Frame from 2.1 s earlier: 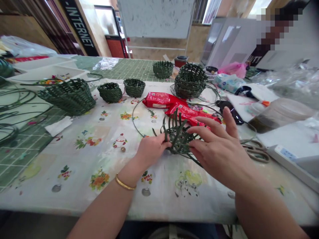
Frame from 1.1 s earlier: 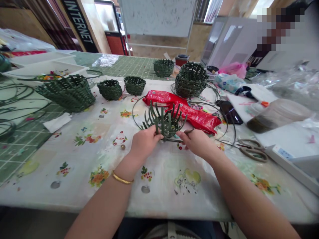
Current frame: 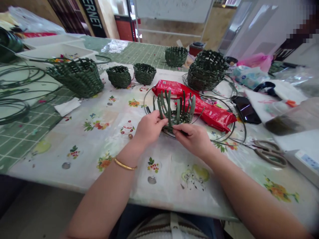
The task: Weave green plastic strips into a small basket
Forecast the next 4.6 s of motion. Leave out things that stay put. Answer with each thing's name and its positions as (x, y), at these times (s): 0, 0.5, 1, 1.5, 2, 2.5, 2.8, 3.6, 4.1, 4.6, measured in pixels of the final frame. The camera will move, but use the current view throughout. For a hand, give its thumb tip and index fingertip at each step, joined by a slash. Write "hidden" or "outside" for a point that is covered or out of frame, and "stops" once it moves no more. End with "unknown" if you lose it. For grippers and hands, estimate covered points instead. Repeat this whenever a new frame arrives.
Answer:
unfinished green woven basket: (174, 114) (174, 115) (175, 115) (177, 115) (177, 116) (176, 116) (175, 116) (180, 123) (183, 126) (176, 117)
long green plastic weaving strip: (227, 134) (228, 135) (231, 134) (233, 134) (233, 134) (235, 138) (244, 129) (248, 107) (241, 103) (250, 109)
left hand: (166, 120)/(165, 121) (166, 121)/(165, 120) (168, 134)/(174, 125) (174, 130)/(173, 128) (175, 128)/(173, 127) (175, 134)/(173, 133) (176, 130)/(170, 132) (175, 135)/(167, 135) (179, 139)/(171, 139) (176, 130)/(169, 130)
right hand: (176, 131)/(172, 129) (175, 134)/(171, 130) (176, 132)/(173, 130) (175, 134)/(176, 134) (187, 137)/(184, 138) (185, 129)/(185, 130) (192, 128)/(187, 119) (209, 127)/(205, 129) (205, 116)/(203, 115) (209, 140)/(209, 147)

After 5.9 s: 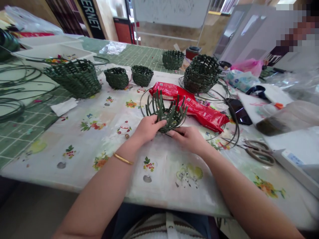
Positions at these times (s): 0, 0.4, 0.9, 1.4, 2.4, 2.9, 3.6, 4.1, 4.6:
unfinished green woven basket: (167, 116) (165, 115) (167, 116) (166, 115) (164, 113) (165, 114) (164, 113) (162, 113) (162, 110)
long green plastic weaving strip: (224, 133) (220, 138) (222, 138) (221, 139) (221, 135) (223, 142) (224, 132) (234, 114) (222, 162)
left hand: (165, 120)/(161, 127) (164, 117)/(164, 122) (165, 119)/(167, 120) (164, 133)/(171, 127) (164, 118)/(161, 120) (166, 128)/(167, 126) (164, 127)/(166, 128) (164, 128)/(165, 128) (163, 123)/(163, 124)
right hand: (170, 132)/(172, 136) (171, 131)/(173, 132) (174, 130)/(172, 128) (173, 131)/(171, 131) (168, 133)/(171, 133) (170, 135)/(172, 144) (178, 133)/(177, 135) (175, 124)/(177, 135) (169, 133)/(165, 126)

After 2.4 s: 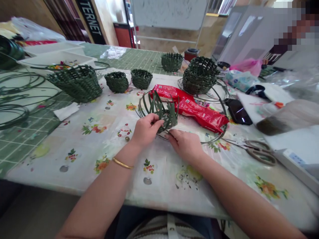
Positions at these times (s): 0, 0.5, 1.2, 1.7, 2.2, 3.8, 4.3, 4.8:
unfinished green woven basket: (162, 116) (164, 116) (163, 116) (161, 115) (161, 112) (169, 119) (165, 116) (156, 109)
long green plastic weaving strip: (219, 136) (222, 143) (222, 133) (232, 115) (222, 163) (229, 151) (237, 143) (235, 154)
left hand: (163, 121)/(160, 123) (165, 130)/(166, 128) (163, 129)/(165, 130) (163, 130)/(164, 130) (162, 125)/(162, 126) (171, 135)/(169, 136) (165, 129)/(166, 131) (160, 122)/(160, 121)
right hand: (168, 135)/(170, 135) (170, 137)/(172, 146) (177, 135)/(176, 137) (174, 126)/(176, 137) (168, 135)/(164, 129) (190, 119)/(183, 116) (198, 117)/(188, 120) (185, 129)/(180, 129)

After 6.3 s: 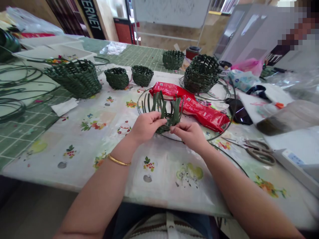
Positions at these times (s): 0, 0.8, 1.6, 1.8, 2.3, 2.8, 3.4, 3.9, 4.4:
unfinished green woven basket: (164, 116) (173, 116) (171, 121) (176, 113) (172, 108) (172, 108) (174, 108) (167, 110) (160, 118)
long green plastic weaving strip: (222, 134) (236, 121) (252, 140) (255, 139) (254, 140) (259, 115) (249, 108) (253, 116) (236, 120)
left hand: (166, 120)/(161, 127) (178, 133)/(179, 119) (172, 127)/(171, 114) (168, 122)/(155, 100) (174, 126)/(154, 106) (174, 126)/(152, 106) (176, 134)/(155, 105) (141, 125)/(149, 93) (145, 116)/(139, 102)
right hand: (171, 129)/(173, 136) (183, 121)/(185, 134) (181, 130)/(178, 127) (189, 124)/(186, 122) (189, 122)/(188, 121) (186, 120)/(188, 126) (190, 121)/(186, 117) (184, 135)/(184, 125) (179, 144)/(177, 144)

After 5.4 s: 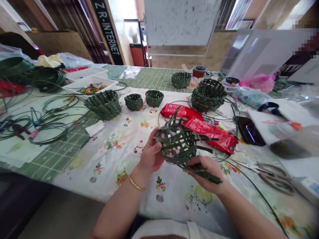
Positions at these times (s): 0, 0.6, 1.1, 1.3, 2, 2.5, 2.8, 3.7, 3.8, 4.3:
long green plastic weaving strip: (231, 154) (237, 150) (240, 146) (241, 146) (243, 146) (244, 144) (238, 141) (239, 154) stops
left hand: (162, 142)/(158, 129) (170, 138)/(164, 131) (172, 138)/(167, 135) (176, 142)/(168, 135) (182, 165)/(174, 136) (179, 153)/(179, 142) (180, 152)/(177, 139) (178, 152)/(178, 142) (178, 152)/(178, 142) (177, 153)/(181, 142)
right hand: (186, 169)/(188, 167) (189, 150)/(192, 151) (186, 148)/(189, 149) (185, 149)/(188, 150) (195, 149)/(195, 149) (195, 150)/(192, 148) (193, 147)/(200, 138) (180, 159)/(187, 146) stops

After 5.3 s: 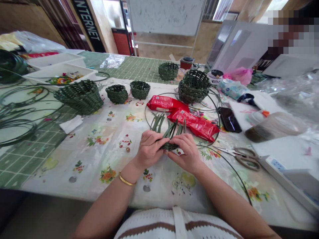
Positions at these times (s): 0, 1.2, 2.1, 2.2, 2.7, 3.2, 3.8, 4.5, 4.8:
unfinished green woven basket: (168, 138) (162, 131) (165, 130) (165, 131) (162, 131) (163, 134) (164, 133) (164, 129) (166, 132)
long green plastic weaving strip: (218, 139) (217, 138) (221, 140) (224, 141) (211, 153) (192, 193) (187, 194) (189, 194) (190, 205)
left hand: (164, 146)/(171, 140) (153, 136)/(149, 128) (153, 137)/(150, 121) (152, 139)/(149, 120) (160, 141)/(157, 129) (158, 143)/(158, 129) (155, 138)/(160, 135) (156, 135)/(159, 132) (160, 137)/(159, 128)
right hand: (168, 150)/(169, 144) (173, 141)/(174, 142) (171, 149)/(171, 145) (171, 150)/(170, 143) (163, 152)/(165, 149) (185, 137)/(178, 129) (180, 139)/(179, 123) (178, 133)/(175, 131) (173, 143)/(172, 130)

